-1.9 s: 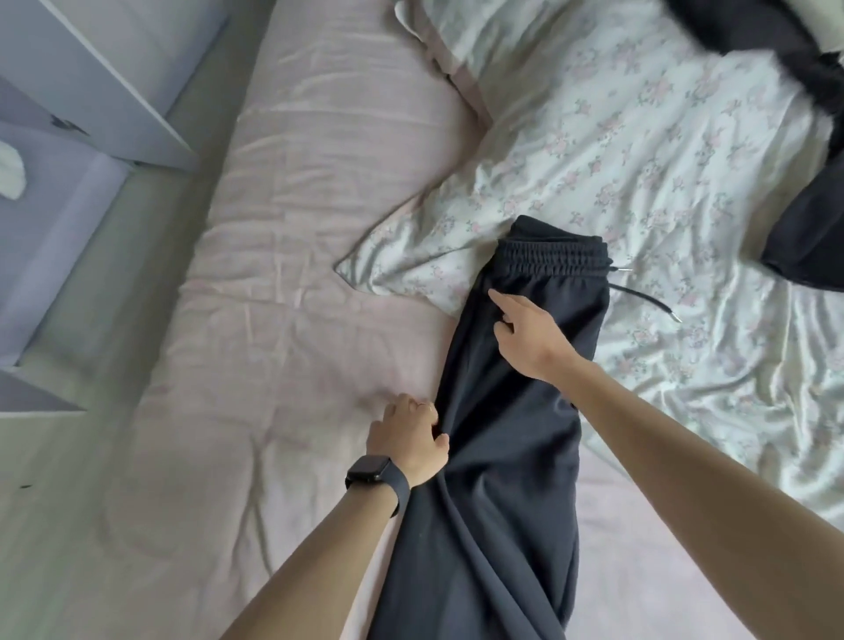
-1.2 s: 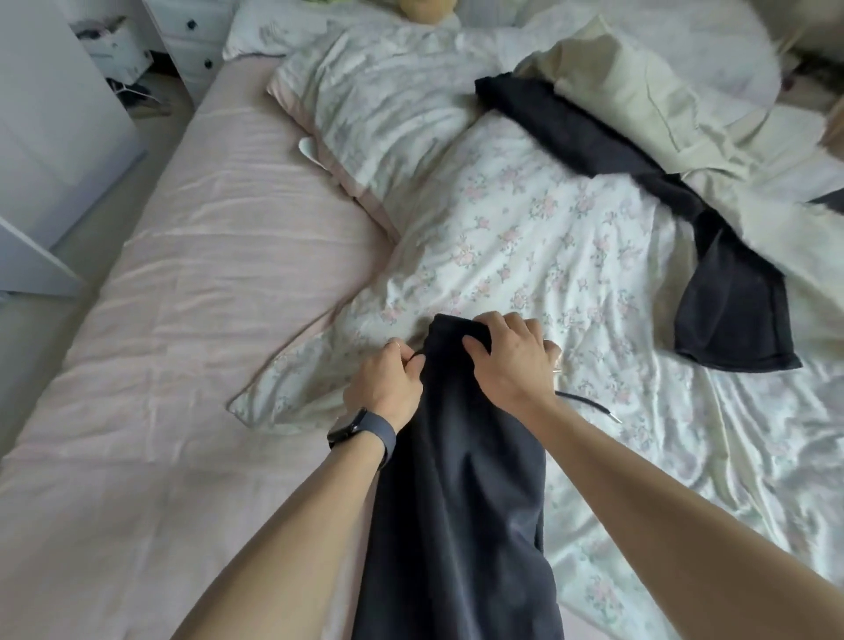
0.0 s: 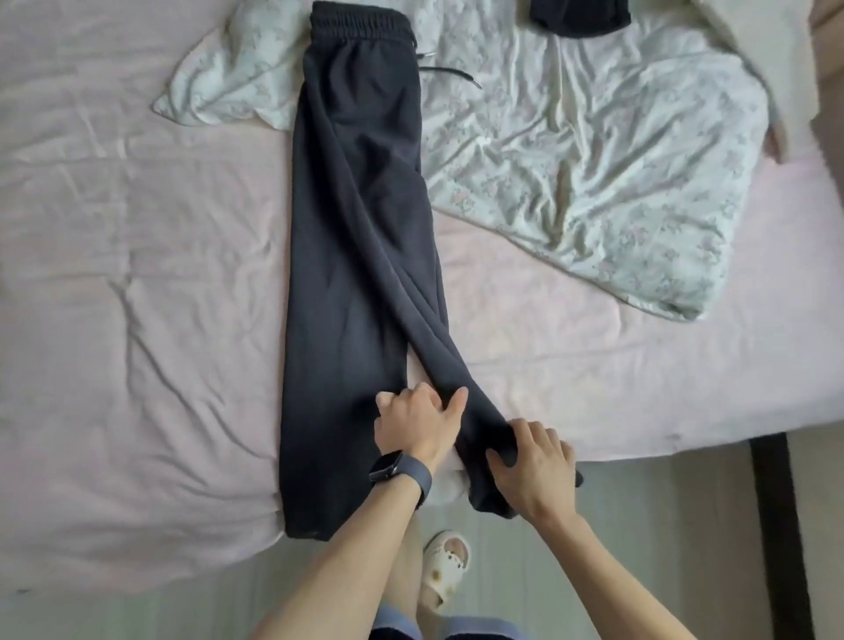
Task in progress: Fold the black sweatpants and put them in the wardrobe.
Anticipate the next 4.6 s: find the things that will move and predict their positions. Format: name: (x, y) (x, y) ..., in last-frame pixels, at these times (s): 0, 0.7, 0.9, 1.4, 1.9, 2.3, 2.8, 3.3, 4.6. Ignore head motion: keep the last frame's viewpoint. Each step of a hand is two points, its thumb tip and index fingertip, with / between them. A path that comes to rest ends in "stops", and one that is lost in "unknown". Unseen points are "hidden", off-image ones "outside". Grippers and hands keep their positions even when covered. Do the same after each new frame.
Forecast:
black sweatpants: (365, 271) (388, 375) (369, 404) (332, 436) (339, 423) (358, 378) (362, 405) (349, 468) (358, 412)
left hand: (461, 387)/(441, 411) (418, 579)/(411, 568) (362, 610)/(363, 594) (285, 634)/(303, 626) outside (287, 597)/(283, 602) (316, 552)/(303, 543) outside (309, 536)/(306, 522)
right hand: (497, 451)/(509, 440) outside/(429, 634) (417, 610)/(428, 581) outside/(365, 589) outside (404, 608)/(409, 610) (400, 523)/(411, 516) outside (418, 583)/(435, 548)

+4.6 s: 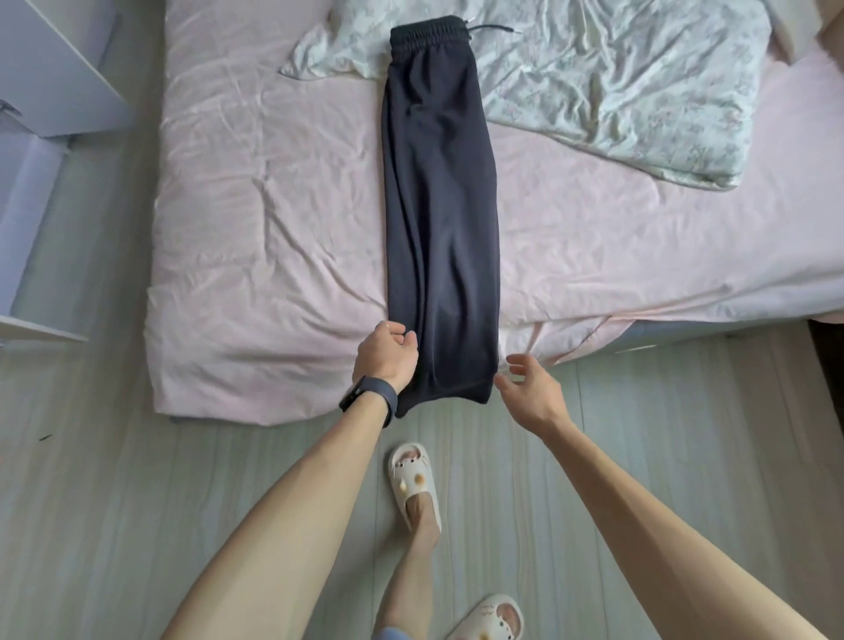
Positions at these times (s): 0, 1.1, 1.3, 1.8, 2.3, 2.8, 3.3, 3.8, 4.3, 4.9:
black sweatpants: (444, 224) (439, 192) (439, 196) (441, 195) (439, 193) (438, 174) (436, 154) (435, 131) (436, 164) (439, 190)
left hand: (408, 333)/(404, 330) (388, 285)/(385, 295) (393, 260)/(384, 262) (391, 226)/(385, 224) (386, 190)/(375, 187) (381, 132)/(378, 140) (386, 94)/(377, 95) (403, 34)/(391, 41) (391, 131)/(387, 114) (411, 336)/(390, 320)
right hand: (499, 373)/(510, 359) (503, 281)/(507, 293) (491, 268)/(501, 271) (487, 219)/(497, 220) (484, 171)/(493, 171) (482, 137)/(488, 140) (465, 90)/(479, 92) (456, 36)/(473, 45) (470, 144)/(486, 129) (492, 319)/(502, 300)

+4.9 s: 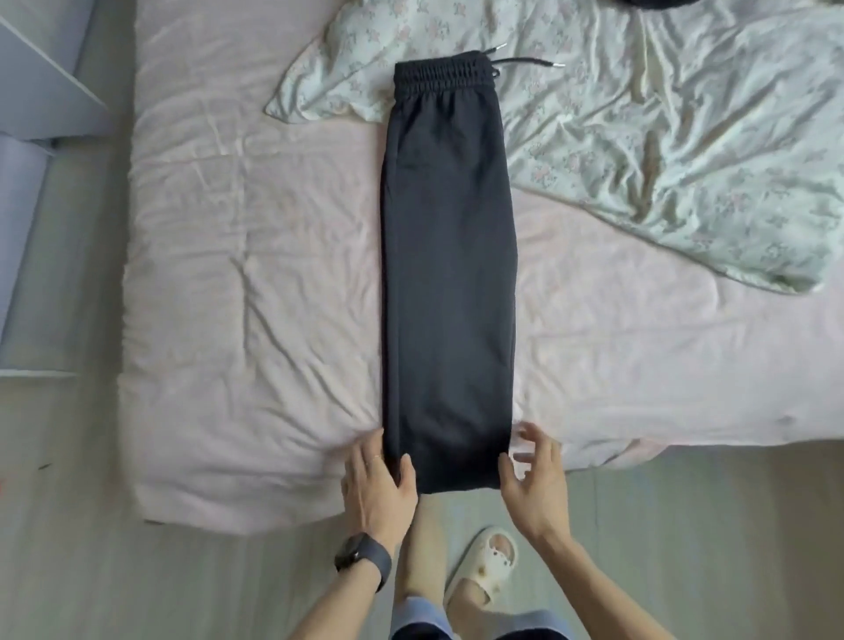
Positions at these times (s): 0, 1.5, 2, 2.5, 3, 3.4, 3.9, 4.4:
black sweatpants: (448, 284) (447, 484) (440, 559) (446, 605) outside (491, 543) (449, 290) (444, 236)
left hand: (408, 465)/(384, 441) outside outside outside outside outside/(321, 627) (353, 191)/(362, 199) (376, 112)/(387, 115)
right hand: (502, 456)/(515, 430) outside outside outside outside outside (576, 218)/(558, 196) (520, 107)/(507, 111)

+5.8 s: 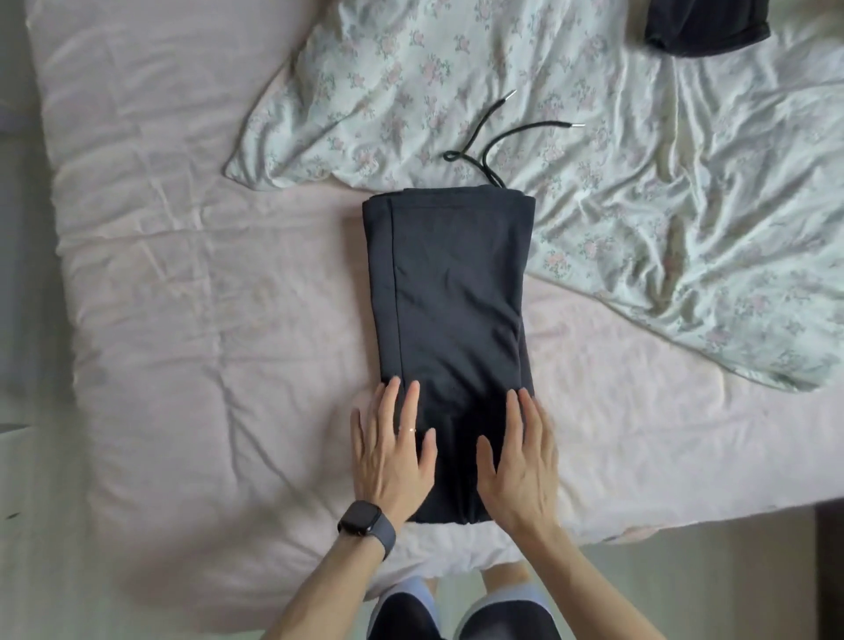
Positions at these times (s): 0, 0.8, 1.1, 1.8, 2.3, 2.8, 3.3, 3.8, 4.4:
black sweatpants: (451, 350) (453, 355) (456, 365) (454, 359) (454, 357) (459, 393) (481, 512) (472, 418) (464, 403)
left hand: (427, 432)/(408, 386) (400, 512)/(388, 507) (392, 516)/(387, 526) (410, 468)/(408, 424) (437, 538)/(444, 477) (414, 537)/(441, 486) (436, 638)/(461, 583) (414, 360)/(428, 330) (448, 383)/(447, 333)
right hand: (489, 437)/(516, 396) (525, 510)/(522, 510) (554, 521)/(545, 521) (524, 452)/(548, 414) (496, 515)/(490, 458) (521, 536)/(495, 486) (573, 632)/(520, 567) (536, 373)/(525, 339) (478, 360)/(490, 316)

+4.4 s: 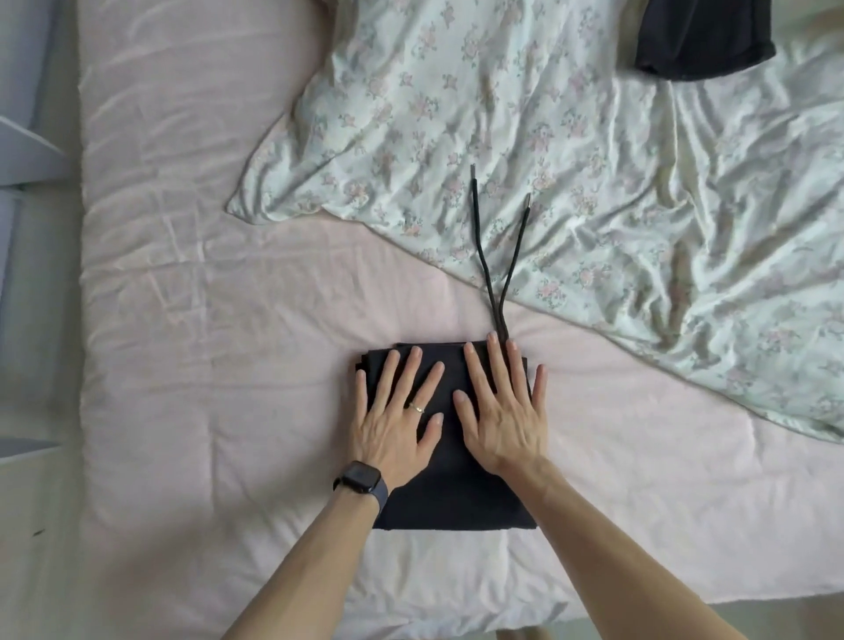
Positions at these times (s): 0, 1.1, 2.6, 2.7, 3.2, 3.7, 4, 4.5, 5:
left hand: (434, 416)/(432, 363) (436, 415)/(392, 366) unknown
right hand: (465, 393)/(477, 346) (470, 427)/(512, 393) unknown

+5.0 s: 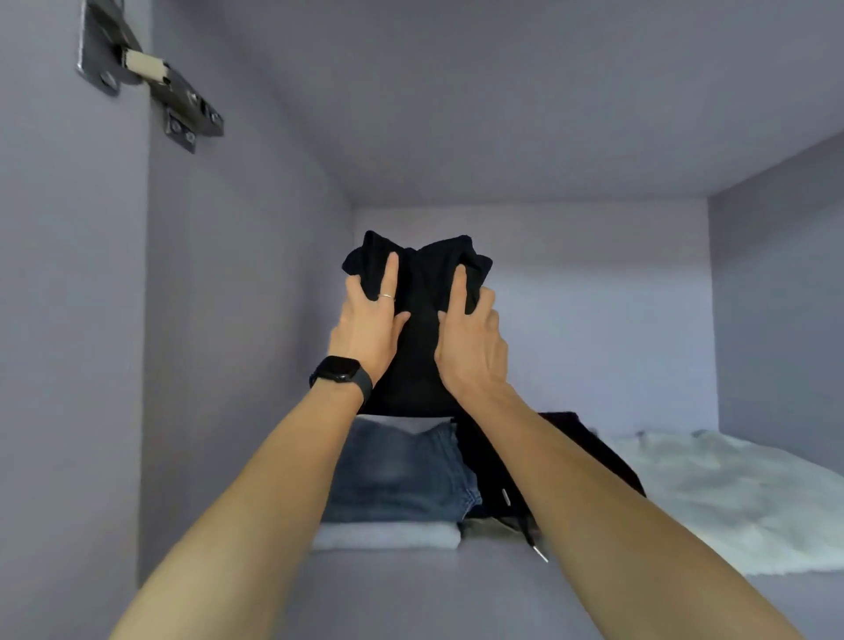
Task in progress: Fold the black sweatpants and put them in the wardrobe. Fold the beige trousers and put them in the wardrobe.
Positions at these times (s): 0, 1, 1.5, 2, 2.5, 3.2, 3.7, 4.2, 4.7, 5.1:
black sweatpants: (418, 330) (383, 450) (392, 456) (388, 443) (392, 443) (458, 509) hidden hidden hidden hidden
left hand: (403, 311)/(388, 253) (380, 428)/(369, 394) (384, 428)/(372, 405) (385, 435)/(374, 418) (375, 450)/(374, 428) outside unknown
right hand: (442, 315)/(464, 267) (397, 430)/(410, 394) (399, 444)/(424, 416) (408, 421)/(420, 408) (403, 454)/(414, 437) outside unknown

